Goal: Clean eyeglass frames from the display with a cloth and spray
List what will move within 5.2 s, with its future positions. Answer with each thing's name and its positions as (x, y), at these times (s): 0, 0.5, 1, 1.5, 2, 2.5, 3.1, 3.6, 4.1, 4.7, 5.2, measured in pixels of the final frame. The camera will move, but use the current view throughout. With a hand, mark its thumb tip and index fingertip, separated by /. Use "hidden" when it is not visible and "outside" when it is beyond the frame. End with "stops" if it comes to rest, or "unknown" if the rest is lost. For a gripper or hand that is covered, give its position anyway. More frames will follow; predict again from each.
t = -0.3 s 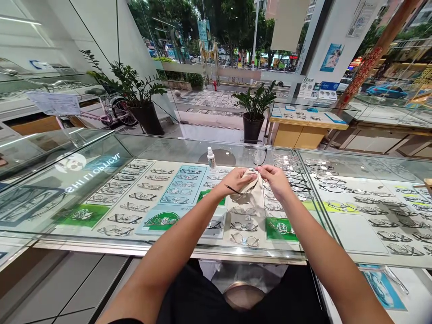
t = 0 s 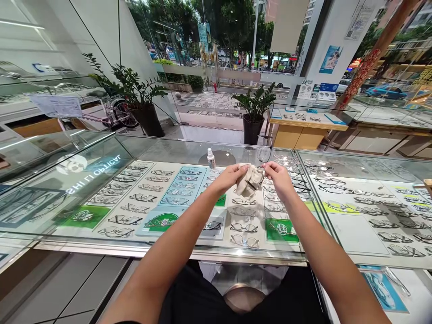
beige cleaning cloth: (249, 182) (244, 180) (244, 177) (242, 187) (244, 181) (242, 181) (241, 185) (238, 183) (239, 181) (241, 179) (236, 180)
thin black eyeglasses: (262, 167) (256, 171) (253, 177) (253, 182) (253, 181) (248, 184) (251, 180) (253, 179) (251, 180) (254, 178) (260, 180)
left hand: (251, 167)/(252, 173) (243, 160)/(247, 166) (250, 166)/(251, 172) (253, 179)/(250, 178) (252, 167)/(249, 173) (251, 166)/(246, 175) (253, 174)/(248, 176) (250, 176)/(248, 175) unknown
right hand: (262, 164)/(262, 169) (256, 170)/(256, 175) (249, 177)/(253, 182) (252, 182)/(255, 186) (250, 180)/(254, 184) (247, 185)/(249, 187) (249, 182)/(251, 184) (251, 178)/(252, 182) (248, 180)/(250, 183) (252, 176)/(254, 179) (263, 174)/(269, 179)

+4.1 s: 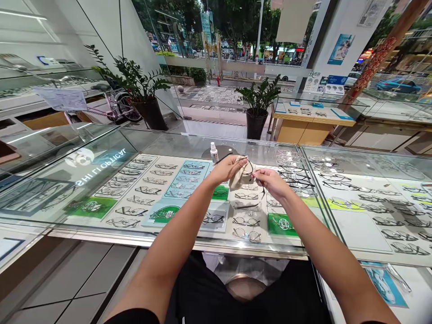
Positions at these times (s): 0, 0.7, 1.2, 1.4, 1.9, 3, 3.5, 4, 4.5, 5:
beige cleaning cloth: (242, 175) (244, 174) (239, 174) (234, 182) (235, 190) (242, 174) (250, 177) (251, 174) stops
thin black eyeglasses: (254, 175) (257, 173) (264, 174) (262, 183) (249, 180) (256, 160) (259, 163) stops
right hand: (252, 174)/(253, 177) (255, 170)/(257, 174) (267, 168)/(273, 174) (264, 179)/(271, 184) (261, 175)/(263, 181) (255, 153)/(255, 155) (260, 157)/(259, 160) stops

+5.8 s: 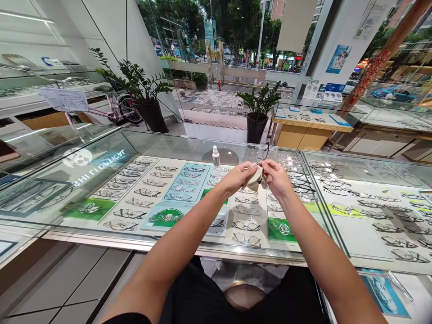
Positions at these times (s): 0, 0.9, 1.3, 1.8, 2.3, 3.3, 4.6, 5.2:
beige cleaning cloth: (254, 176) (260, 180) (258, 178) (256, 178) (254, 175) (244, 170) (240, 177) (240, 177)
thin black eyeglasses: (262, 168) (263, 170) (261, 169) (262, 169) (259, 168) (270, 160) (263, 173) (280, 95)
left hand: (259, 165)/(254, 172) (266, 173)/(264, 170) (266, 173)/(264, 174) (262, 169)/(263, 173) (261, 165)/(260, 172) (246, 156)/(245, 162) (263, 180)/(261, 159) (267, 112)/(250, 79)
right hand: (262, 163)/(261, 164) (263, 162)/(262, 163) (261, 163)/(261, 165) (262, 162)/(262, 163) (261, 163)/(259, 164) (280, 154)/(278, 154) (272, 169)/(272, 175) (285, 120)/(307, 90)

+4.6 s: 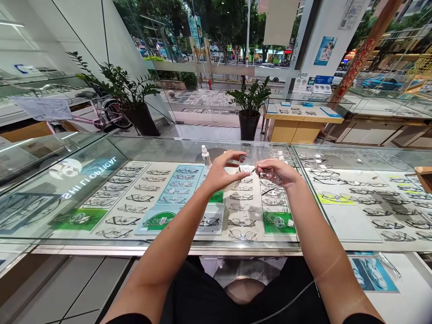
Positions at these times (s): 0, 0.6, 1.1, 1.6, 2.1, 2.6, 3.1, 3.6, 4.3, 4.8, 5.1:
thin black eyeglasses: (250, 168) (254, 89) (259, 83) (250, 89) (249, 91) (256, 92) (253, 93) (251, 91) (255, 93) (256, 93) (257, 103)
left hand: (250, 175)/(247, 155) (244, 107)/(223, 75) (248, 101)/(222, 68) (246, 104)/(220, 72) (246, 103)/(220, 77) (246, 107)/(228, 83) (245, 104)/(223, 81) (246, 105)/(221, 79) (247, 105)/(227, 85) (249, 110)/(227, 82) (253, 113)/(234, 87)
right hand: (257, 164)/(259, 170) (261, 114)/(282, 83) (268, 103)/(297, 65) (266, 105)/(280, 81) (265, 107)/(277, 87) (268, 103)/(287, 75) (266, 104)/(281, 83) (265, 106)/(279, 83) (266, 105)/(285, 79) (291, 92)/(286, 91) (292, 94)/(281, 94)

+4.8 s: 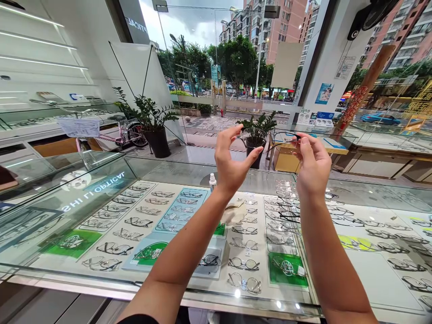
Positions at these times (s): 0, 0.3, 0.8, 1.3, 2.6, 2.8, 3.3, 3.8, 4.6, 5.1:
thin black eyeglasses: (269, 137) (270, 144) (272, 155) (271, 156) (326, 163) (347, 188) (375, 229) (357, 231) hidden hidden
left hand: (263, 150)/(245, 128) (266, 153)/(250, 131) (265, 164)/(266, 139) (266, 165)/(267, 139) (271, 156)/(267, 151) (280, 163)/(273, 159) (291, 175)/(282, 172) (291, 176)/(283, 176) (290, 177)/(281, 178) (284, 173)/(277, 174)
right hand: (302, 138)/(296, 135) (303, 139)/(292, 136) (282, 156)/(279, 155) (278, 161)/(277, 162) (330, 162)/(330, 165) (350, 188)/(351, 188) (374, 221)/(380, 226) (365, 224)/(370, 231) (365, 202)/(367, 206) (362, 194)/(364, 200)

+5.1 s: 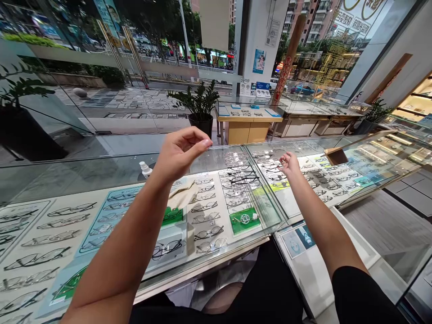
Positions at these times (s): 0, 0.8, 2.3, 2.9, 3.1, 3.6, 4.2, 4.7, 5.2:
black round eyeglasses with tag: (279, 166) (223, 164) (201, 178) (204, 175) (208, 170) (218, 159) (199, 167) (192, 172) (192, 175)
left hand: (212, 143)/(208, 146) (202, 166)/(199, 171) (205, 179)/(200, 179) (204, 177)/(200, 179) (201, 174)/(199, 176) (199, 173)/(196, 177) (194, 169)/(199, 175) (184, 166)/(193, 169) (178, 163)/(184, 165)
right hand: (284, 150)/(285, 154) (231, 142)/(229, 148) (203, 181)/(205, 181) (206, 176)/(207, 176) (211, 169)/(213, 171) (221, 159)/(222, 160) (206, 172)/(207, 174) (203, 181)/(202, 185) (204, 179)/(205, 182)

